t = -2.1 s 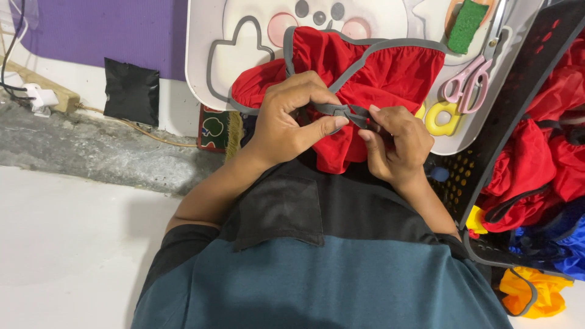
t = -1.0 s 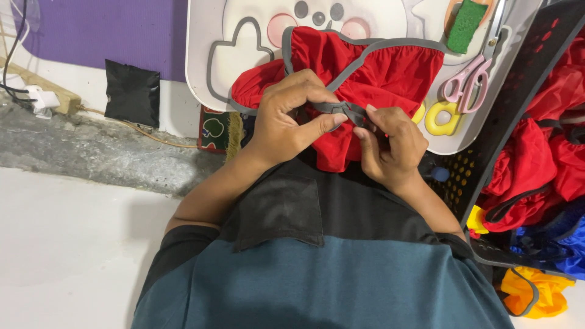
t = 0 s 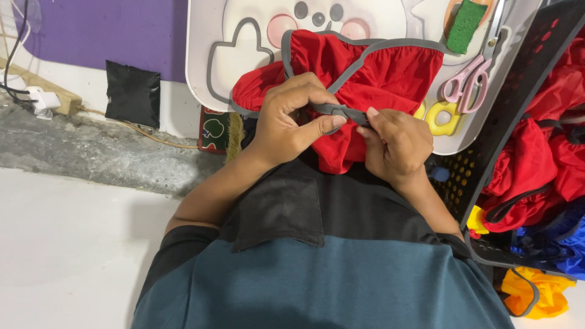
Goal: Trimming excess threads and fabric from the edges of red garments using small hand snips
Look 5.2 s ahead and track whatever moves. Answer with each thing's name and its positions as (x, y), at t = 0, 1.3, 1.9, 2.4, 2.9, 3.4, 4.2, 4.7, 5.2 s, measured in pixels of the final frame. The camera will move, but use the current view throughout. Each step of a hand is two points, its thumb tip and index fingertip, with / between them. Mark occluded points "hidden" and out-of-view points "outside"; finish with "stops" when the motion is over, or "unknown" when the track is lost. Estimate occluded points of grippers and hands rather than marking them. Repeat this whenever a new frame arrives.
small black thread snips: (364, 120) (364, 121) (367, 122) (375, 122) (363, 121) (366, 122) (362, 121) (377, 115) (364, 115)
left hand: (348, 117)/(343, 106) (344, 120)/(342, 109) (344, 122)/(341, 110) (345, 119)/(342, 108) (346, 123)/(344, 112) (347, 124)/(346, 112) (350, 126)/(352, 115) (348, 119)/(350, 108) (345, 122)/(348, 109)
right hand: (361, 128)/(371, 111) (363, 130)/(367, 112) (363, 133)/(371, 112) (369, 130)/(377, 110) (358, 130)/(366, 108) (359, 131)/(366, 105) (359, 130)/(364, 109) (372, 127)/(378, 99) (364, 122)/(368, 100)

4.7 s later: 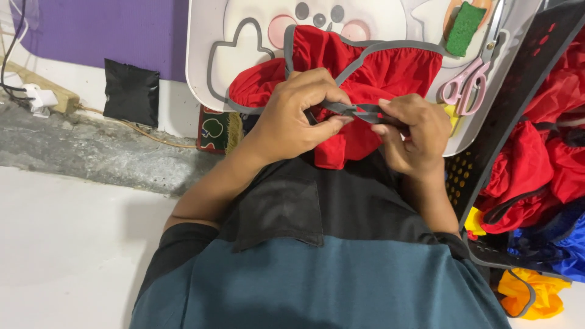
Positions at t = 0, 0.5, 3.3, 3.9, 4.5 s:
red garment with gray trim: (352, 81) (351, 81) (385, 42) (381, 50) (386, 58)
small black thread snips: (378, 115) (365, 114) (422, 64) (419, 73) (396, 76)
left hand: (350, 118)/(352, 107) (347, 121)/(350, 108) (313, 319)/(333, 281) (346, 90)/(361, 35) (367, 73)/(365, 70)
right hand: (373, 126)/(379, 99) (366, 122)/(369, 100) (406, 81)/(401, 81) (405, 75)/(396, 73) (373, 80)/(392, 62)

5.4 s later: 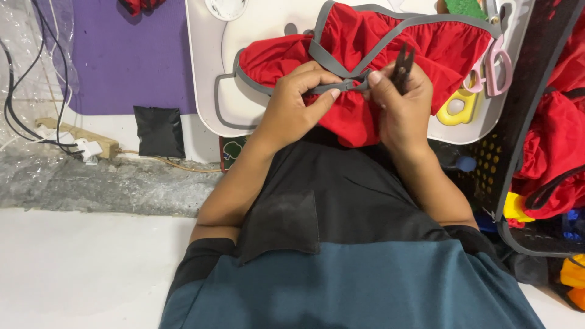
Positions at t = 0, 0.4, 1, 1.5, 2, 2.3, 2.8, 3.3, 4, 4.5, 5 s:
red garment with gray trim: (364, 66) (362, 65) (367, 75) (366, 71) (364, 66) (359, 67) (362, 66) (322, 59) (346, 80) (351, 73) (343, 75)
small black thread snips: (401, 71) (376, 107) (419, 84) (438, 91) (387, 130) (392, 140) (400, 126) (400, 78) (443, 59) (408, 105) (425, 57)
left hand: (337, 92)/(344, 86) (345, 109)/(349, 99) (311, 95)/(317, 98) (327, 97)/(331, 89) (325, 94)/(330, 96) (293, 98)/(292, 114) (280, 88)/(282, 104) (240, 90)/(242, 79) (259, 88)/(248, 120) (311, 95)/(318, 94) (267, 79)/(259, 107)
right hand: (371, 74)/(380, 80) (348, 105)/(348, 94) (380, 78)/(388, 78) (413, 82)/(386, 72) (371, 83)/(372, 89) (390, 84)/(389, 96) (391, 83)/(403, 93) (354, 57)/(351, 45) (409, 55)/(410, 57) (369, 81)/(380, 59) (388, 54)/(390, 54)

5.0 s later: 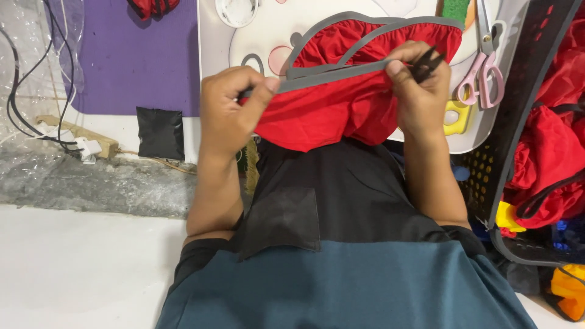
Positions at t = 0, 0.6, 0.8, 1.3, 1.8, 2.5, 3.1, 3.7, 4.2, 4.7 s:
red garment with gray trim: (347, 80) (325, 79) (345, 70) (354, 72) (355, 69) (353, 73) (357, 67) (347, 68) (309, 71) (314, 68)
small black thread snips: (424, 67) (398, 89) (392, 112) (406, 127) (418, 115) (431, 72) (384, 108) (439, 80) (386, 132) (368, 148)
left hand: (276, 80)/(267, 107) (234, 121)/(234, 130) (302, 117)/(295, 117) (289, 91)/(291, 103) (297, 86)/(295, 79) (277, 85)/(282, 94) (319, 99)/(321, 104) (264, 85)/(259, 96) (253, 99)/(261, 113) (299, 105)/(304, 118)
right hand: (390, 63)/(391, 64) (356, 85)/(354, 82) (350, 118)/(356, 85) (411, 78)/(416, 86) (390, 78)/(387, 85) (399, 70)/(395, 72) (346, 98)/(349, 94) (405, 67)/(406, 68) (360, 83)/(366, 87) (361, 101)/(360, 105)

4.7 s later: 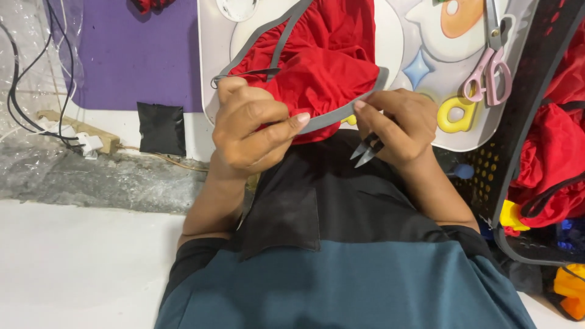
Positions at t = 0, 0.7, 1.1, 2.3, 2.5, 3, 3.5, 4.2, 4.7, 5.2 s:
small black thread snips: (369, 147) (391, 150) (404, 119) (451, 80) (448, 81) (442, 84) (375, 98) (358, 94) (371, 97) (357, 96)
left hand: (299, 104)/(304, 118) (292, 115)/(288, 128) (310, 99)/(303, 92) (307, 104)/(294, 101) (307, 103)/(295, 100) (332, 99)/(342, 87) (335, 96)/(343, 92) (334, 96)/(340, 96) (334, 97)/(341, 99) (335, 98)/(341, 102)
right hand: (363, 100)/(362, 103) (386, 109)/(400, 112) (387, 92)/(391, 87) (418, 69)/(417, 74) (412, 69)/(409, 74) (404, 73)/(402, 78) (361, 102)/(375, 72) (354, 98)/(359, 79) (358, 104)/(368, 76) (354, 101)/(359, 85)

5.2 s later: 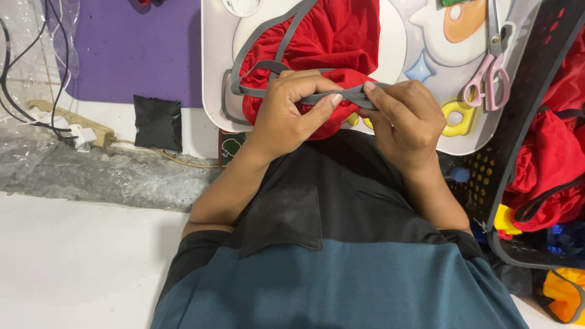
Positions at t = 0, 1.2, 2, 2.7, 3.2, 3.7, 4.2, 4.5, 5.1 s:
red garment with gray trim: (320, 60) (328, 70) (310, 71) (315, 81) (317, 74) (323, 68) (325, 68) (325, 66) (325, 62)
small black thread snips: (363, 96) (405, 145) (425, 117) (490, 62) (476, 63) (392, 109) (407, 102) (401, 96) (385, 91)
left hand: (342, 97)/(347, 101) (290, 97)/(294, 104) (287, 81)/(273, 65) (255, 65)/(233, 103) (291, 89)/(315, 74) (341, 102)/(338, 89) (342, 103)/(346, 96) (345, 100)/(352, 93) (346, 99)/(351, 91)
right hand: (359, 101)/(366, 85) (411, 102)/(408, 104) (425, 82)/(420, 85) (454, 61)/(455, 68) (445, 57)/(448, 56) (360, 98)/(369, 95) (375, 88)/(379, 89) (367, 91)/(374, 90) (382, 98)/(392, 76)

